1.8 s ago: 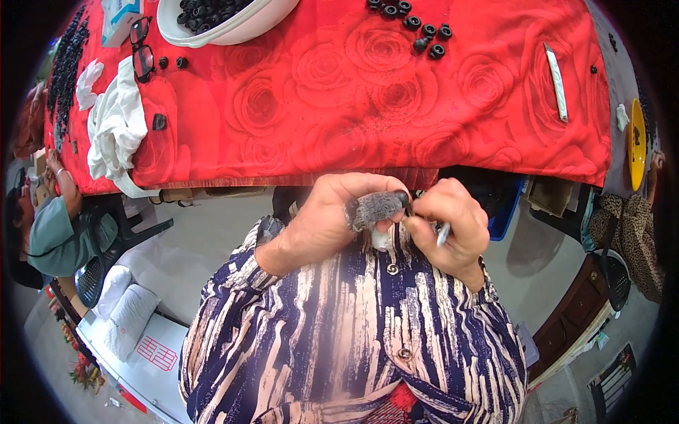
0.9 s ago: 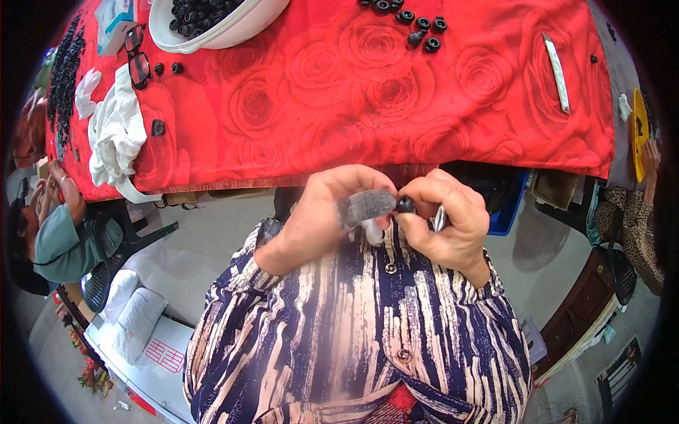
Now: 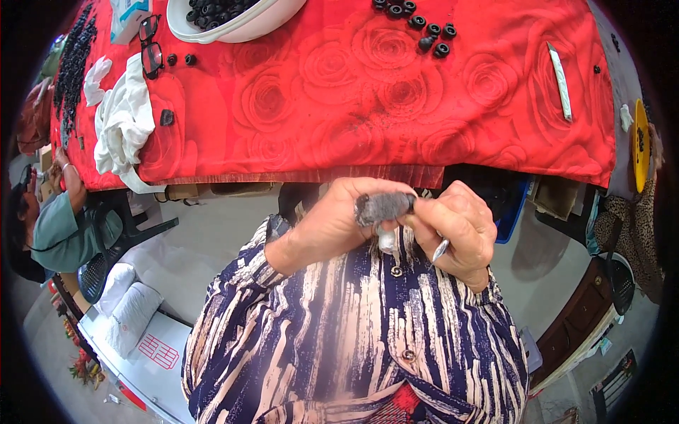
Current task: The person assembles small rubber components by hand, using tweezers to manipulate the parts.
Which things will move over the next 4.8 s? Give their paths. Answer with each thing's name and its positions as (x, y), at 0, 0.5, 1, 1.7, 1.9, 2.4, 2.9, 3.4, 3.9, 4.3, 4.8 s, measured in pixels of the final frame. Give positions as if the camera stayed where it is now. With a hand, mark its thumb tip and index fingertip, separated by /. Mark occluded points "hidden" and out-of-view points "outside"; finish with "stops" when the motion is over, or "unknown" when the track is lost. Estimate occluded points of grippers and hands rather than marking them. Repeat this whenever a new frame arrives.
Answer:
small metal blade tool (tweezers) with white handle: (440, 249) (423, 199) (415, 199) (412, 214) (418, 219) (416, 195) (414, 199) (420, 214) (433, 230) (438, 203) (414, 194)
left hand: (395, 203)/(410, 188) (389, 215)/(406, 200) (387, 204)/(403, 198) (386, 207)/(404, 204) (385, 201)/(402, 196) (386, 202)/(403, 198) (389, 201)/(404, 197) (387, 192)/(406, 191) (391, 186)/(408, 187) (385, 194)/(402, 189) (385, 199)/(402, 197)
right hand: (406, 221)/(418, 207) (420, 208)/(418, 195) (415, 206)/(411, 195) (407, 229)/(406, 214) (411, 229)/(416, 211) (413, 206)/(412, 195) (413, 207)/(411, 196) (404, 207)/(413, 178) (400, 202)/(414, 188) (424, 217)/(431, 189) (416, 201)/(412, 191)

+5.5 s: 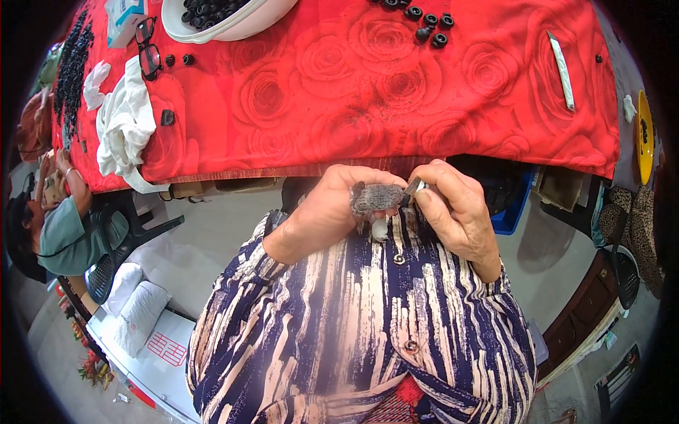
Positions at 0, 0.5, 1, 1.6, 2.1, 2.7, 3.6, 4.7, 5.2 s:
small metal blade tool (tweezers) with white handle: (416, 187) (414, 184) (414, 196) (433, 227) (454, 203) (440, 185) (417, 183) (414, 194) (434, 198)
small black rubber cap: (404, 198) (401, 195) (401, 192) (407, 184) (413, 185) (405, 186) (404, 194) (403, 205) (403, 190)
right hand: (418, 195)/(415, 184) (418, 191)/(417, 179) (415, 205)/(413, 190) (401, 198)/(411, 182) (409, 199)/(417, 176) (406, 194)/(405, 179) (417, 189)/(414, 179) (415, 202)/(414, 191) (413, 213)/(419, 182)

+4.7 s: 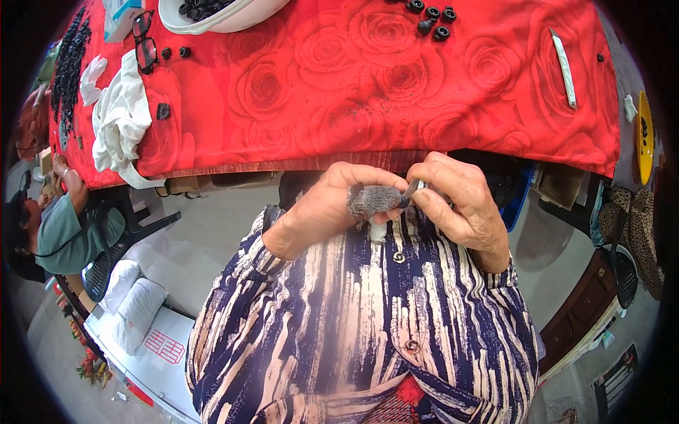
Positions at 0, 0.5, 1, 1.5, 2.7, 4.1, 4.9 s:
small metal blade tool (tweezers) with white handle: (415, 188) (436, 192) (436, 228) (455, 183) (462, 191) (446, 211) (422, 190)
small black rubber cap: (404, 199) (404, 184) (408, 171) hidden hidden hidden hidden
small black rubber cap: outside outside outside outside (418, 180) (407, 201) (410, 197)
left hand: (389, 194)/(407, 187) (387, 183)/(405, 181) (379, 166)/(399, 158) outside (399, 172)/(415, 163) (398, 204)/(414, 199) (392, 202)/(410, 187)
right hand: (416, 196)/(415, 185) (414, 207)/(421, 176) (406, 186)/(416, 174) (432, 161)/(442, 154) (420, 184)/(426, 156) (425, 225)/(433, 194) (420, 198)/(422, 185)

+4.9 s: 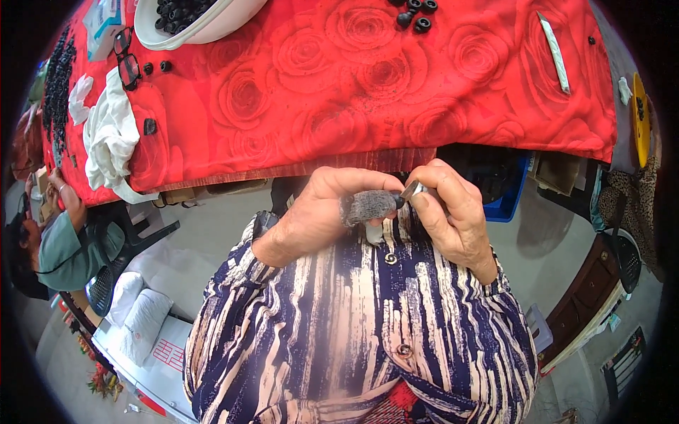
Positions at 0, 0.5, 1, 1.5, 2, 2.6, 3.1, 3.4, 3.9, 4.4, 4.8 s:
small metal blade tool (tweezers) with white handle: (413, 190) (412, 192) (407, 192) (428, 185) (434, 238) (441, 252) (428, 193) (415, 189) (412, 190) (412, 190) (408, 196)
small black rubber cap: (398, 200) (397, 199) (394, 195) (392, 182) (399, 219) (403, 208) (397, 197) stops
left hand: (382, 205)/(401, 188) (383, 205)/(399, 188) (380, 203)/(397, 187) (381, 198)/(388, 174) (385, 213)/(397, 210) (387, 211)/(403, 196) (387, 202)/(397, 199) (386, 203)/(402, 192) (385, 203)/(402, 194) stops
right hand: (411, 198)/(413, 184) (411, 200)/(409, 184) (407, 202)/(406, 188) (394, 203)/(401, 177) (392, 232)/(395, 200) (402, 226)/(406, 201) (421, 211)/(419, 184) (411, 199)/(411, 183) (411, 201)/(410, 185) stops

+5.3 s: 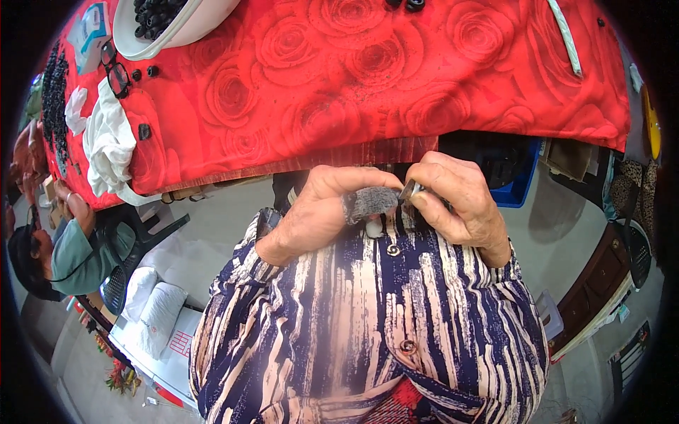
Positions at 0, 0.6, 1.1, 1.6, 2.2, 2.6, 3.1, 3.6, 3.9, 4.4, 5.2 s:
small metal blade tool (tweezers) with white handle: (410, 191) (431, 222) (441, 185) (449, 170) (474, 168) (446, 189) (445, 220) (445, 261) (436, 229) (413, 187) (410, 194)
small black rubber cap: (399, 197) (400, 177) hidden hidden hidden hidden hidden hidden hidden hidden hidden
small black rubber cap: outside outside outside outside (386, 69) (406, 173) (402, 208) (402, 213) (390, 195) (394, 203) (398, 204)
left hand: (383, 197)/(402, 192) (382, 185)/(399, 177) (137, 22)/(127, 10) outside (355, 59)/(384, 62) (378, 155)/(405, 166) (391, 207)/(401, 205) (391, 216)/(411, 204) (379, 207)/(395, 194) (381, 203)/(400, 194) (383, 204)/(402, 195)
right hand: (412, 200)/(412, 184) (397, 192)/(400, 174) (412, 161)/(419, 161) (422, 151)/(431, 150) (432, 152)/(445, 131) (397, 183)/(405, 154) (396, 225)/(393, 193) (395, 227)/(403, 208) (400, 225)/(413, 197) (413, 198)/(408, 180) (412, 202)/(410, 191)

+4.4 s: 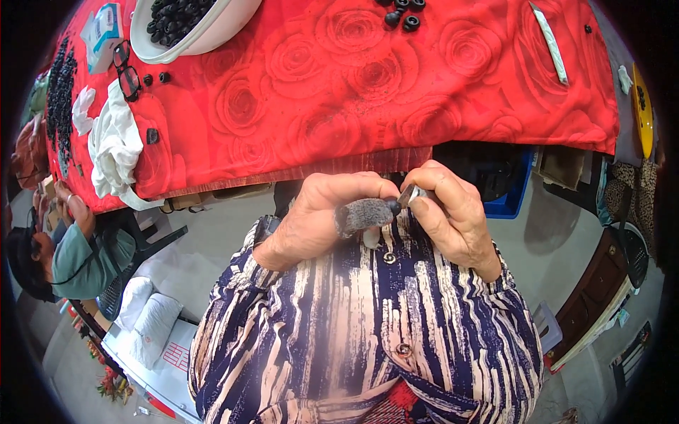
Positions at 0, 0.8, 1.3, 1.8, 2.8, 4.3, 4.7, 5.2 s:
small metal blade tool (tweezers) with white handle: (411, 194) (408, 201) (406, 190) (402, 195) (428, 197) (432, 247) (414, 183) (407, 182)
small black rubber cap: (394, 208) (397, 209) (394, 203) (395, 206) (389, 191) stops
left hand: (381, 208)/(398, 200) (382, 210)/(400, 202) (378, 203)/(394, 195) (380, 206)/(398, 197) (378, 194)/(392, 186) stops
right hand: (410, 204)/(406, 187) (409, 209)/(407, 198) (409, 197)/(409, 186) (407, 202)/(405, 192) (415, 218)/(416, 200) (398, 215)/(410, 197) (413, 195)/(412, 175) (409, 192)/(408, 174)

